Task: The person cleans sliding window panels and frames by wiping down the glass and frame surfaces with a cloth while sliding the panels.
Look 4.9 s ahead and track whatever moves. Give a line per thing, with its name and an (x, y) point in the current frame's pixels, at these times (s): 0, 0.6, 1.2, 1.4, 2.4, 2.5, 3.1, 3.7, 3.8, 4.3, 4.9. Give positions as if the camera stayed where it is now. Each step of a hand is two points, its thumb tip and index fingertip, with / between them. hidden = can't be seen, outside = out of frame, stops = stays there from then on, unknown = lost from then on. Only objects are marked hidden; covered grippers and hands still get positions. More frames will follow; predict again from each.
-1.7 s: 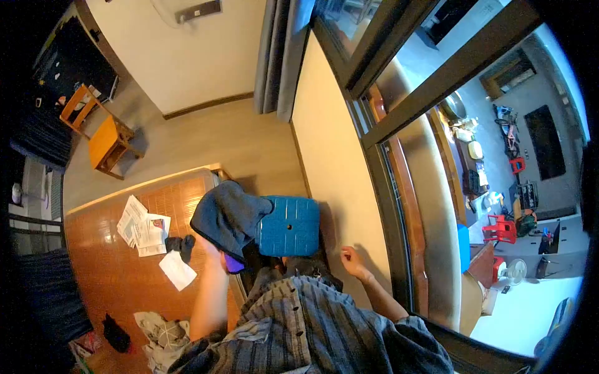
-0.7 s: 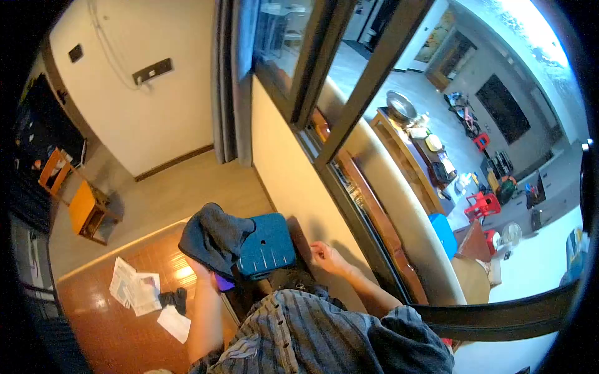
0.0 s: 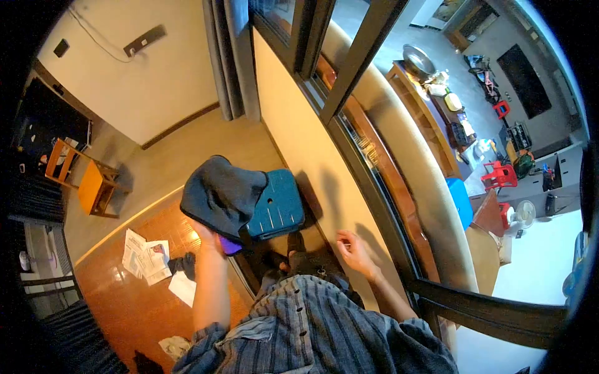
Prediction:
purple and grey cleaning cloth: (231, 172) (255, 136) (301, 56) outside hidden hidden (366, 138) hidden hidden hidden (414, 209)
dark-framed sliding glass window panel: (445, 154) (445, 154) (524, 114) (537, 102) (522, 104) (520, 98) (528, 100) hidden hidden hidden hidden
right hand: (339, 242)/(339, 233) (453, 239)/(457, 237) (509, 309)/(523, 316) (505, 316)/(519, 321) (505, 325)/(518, 326) stops

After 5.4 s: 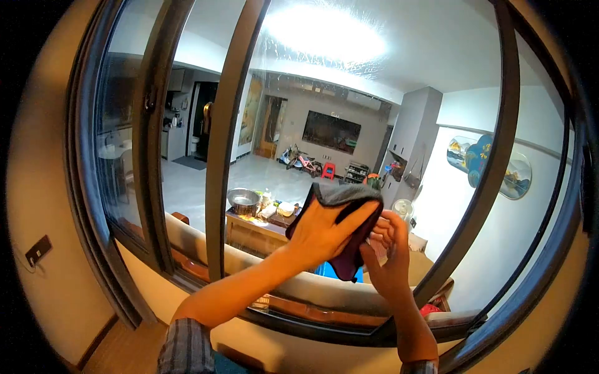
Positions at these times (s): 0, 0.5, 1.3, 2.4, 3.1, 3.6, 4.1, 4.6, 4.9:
purple and grey cleaning cloth: (339, 224) (374, 209) (444, 70) (290, 267) (452, 95) (350, 165) (320, 287) (442, 160) (450, 127)
left hand: (354, 229)/(372, 204) (372, 187)/(376, 139) (322, 197)/(336, 171) (247, 230)/(252, 227) (288, 264)/(295, 263) (305, 249)/(312, 250) (296, 266)/(302, 267) (311, 272)/(315, 274) (311, 265)/(314, 268)
right hand: (367, 240)/(380, 215) (416, 181)/(399, 167) (422, 70)/(443, 49) (280, 287)/(274, 256) (435, 85)/(445, 71) (347, 173)/(346, 145) (311, 286)/(304, 279) (443, 151)/(453, 142) (440, 102)/(452, 102)

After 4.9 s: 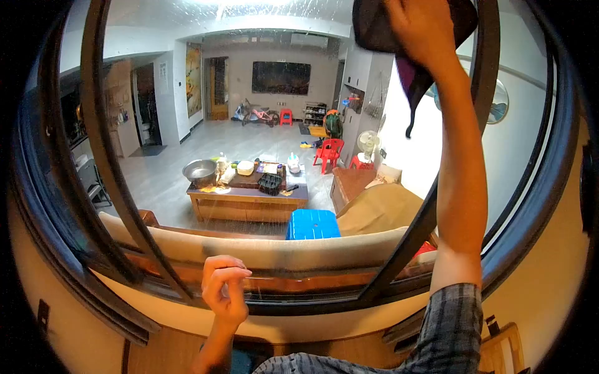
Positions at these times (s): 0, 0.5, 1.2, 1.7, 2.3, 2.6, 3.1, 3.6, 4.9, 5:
purple and grey cleaning cloth: (412, 33) (319, 197) (417, 120) (443, 104) (385, 242) (349, 295) (367, 265) (358, 183) (368, 218) (350, 183)
left hand: (238, 271)/(246, 272) (262, 263)/(270, 265) (268, 306)/(270, 306) (280, 281)/(285, 283) (282, 277)/(282, 281) (280, 289)/(286, 290) (259, 302)/(265, 304) (246, 293)/(252, 295) (211, 316)/(217, 314) (212, 317)/(218, 314)
right hand: outside (304, 221)/(300, 177) (423, 110)/(433, 101) (439, 32)/(451, 39) (361, 246)/(407, 224) (338, 290)/(353, 283) (348, 269)/(386, 251) (321, 190)/(341, 152) (343, 217)/(379, 186) (319, 187)/(335, 156)

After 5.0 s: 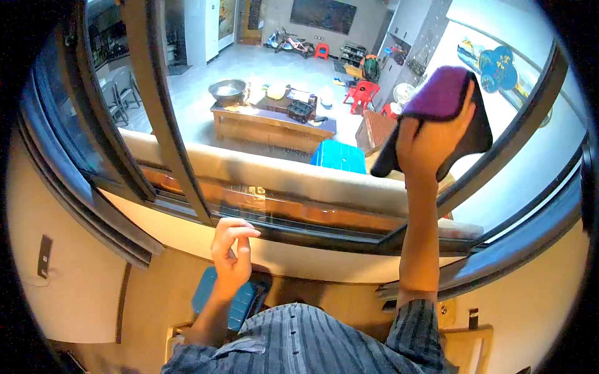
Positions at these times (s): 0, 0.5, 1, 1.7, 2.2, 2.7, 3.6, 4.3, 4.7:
purple and grey cleaning cloth: (438, 114) (301, 167) (324, 181) (208, 66) (214, 106) outside (224, 206) (213, 209) (232, 222)
left hand: (245, 237)/(254, 234) (240, 234)/(249, 231) (236, 242)/(245, 240) (207, 238)/(213, 236) (201, 239)/(206, 237) (190, 236)/(195, 233) (207, 233)/(204, 224) (216, 194)/(193, 182) (229, 207)/(205, 211)
right hand: (407, 107)/(428, 84) (280, 175)/(272, 150) (309, 186)/(314, 160) (190, 71)/(160, 28) (204, 100)/(178, 64) unknown

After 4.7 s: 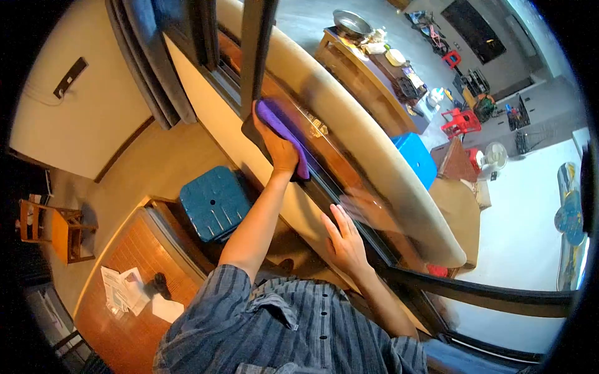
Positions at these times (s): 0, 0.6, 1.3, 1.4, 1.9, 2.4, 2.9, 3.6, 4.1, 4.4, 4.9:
purple and grey cleaning cloth: (278, 138) (330, 192) (405, 173) (373, 188) (345, 175) (474, 225) (362, 233) (524, 292) (398, 262) (361, 252) (340, 228)
left hand: (287, 121)/(257, 108) (354, 187)/(309, 159) (423, 217)/(456, 210) (392, 227)/(423, 236) (353, 202)/(371, 197) (478, 251)/(505, 251) (377, 260)/(374, 251) (528, 308)/(549, 311) (401, 270)/(419, 275) (367, 255)/(380, 266) (345, 239)/(360, 240)
right hand: (332, 238)/(326, 216) (344, 253)/(337, 243) (352, 294)/(347, 289) (347, 294)/(342, 287) (330, 293)/(331, 283) (333, 298)/(334, 289) (335, 312)/(335, 305) (341, 315)/(342, 307) (339, 314)/(341, 306) (344, 317)/(346, 309) (403, 274)/(409, 267)

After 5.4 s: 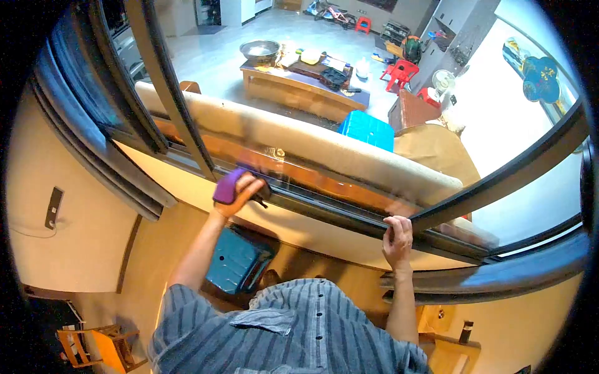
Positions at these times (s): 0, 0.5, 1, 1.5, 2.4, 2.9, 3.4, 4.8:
purple and grey cleaning cloth: (239, 188) (221, 126) (390, 165) (435, 209) (535, 244) hidden (509, 186) (391, 250)
dark-framed sliding glass window panel: (342, 70) (342, 70) (342, 70) (342, 70) (342, 70) (342, 70) (342, 70) outside
left hand: (257, 187)/(259, 179) (238, 114)/(201, 92) (417, 179)/(434, 153) (451, 223)/(471, 220) (490, 300)/(511, 307) (473, 245)/(487, 242) (456, 235)/(475, 237) (468, 234)/(488, 219)
right hand: (391, 227)/(389, 220) (390, 229)/(388, 220) (392, 233)/(391, 222) (392, 237)/(395, 229) (524, 233)/(532, 226) unknown

